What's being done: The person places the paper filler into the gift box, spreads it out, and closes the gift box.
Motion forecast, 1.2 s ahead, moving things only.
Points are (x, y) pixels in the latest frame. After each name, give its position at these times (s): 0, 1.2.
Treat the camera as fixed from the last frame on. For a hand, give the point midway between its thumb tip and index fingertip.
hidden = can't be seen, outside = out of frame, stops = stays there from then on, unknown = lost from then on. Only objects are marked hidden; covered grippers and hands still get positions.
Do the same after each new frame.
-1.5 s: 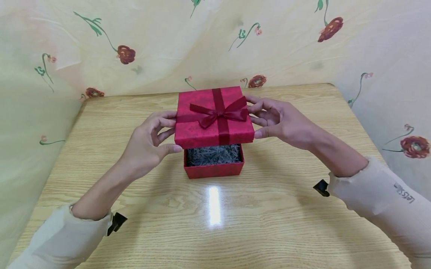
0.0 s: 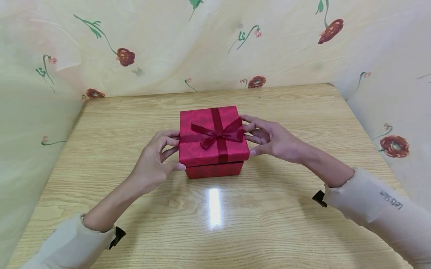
left hand: (188, 158) (191, 167)
right hand: (252, 135) (250, 143)

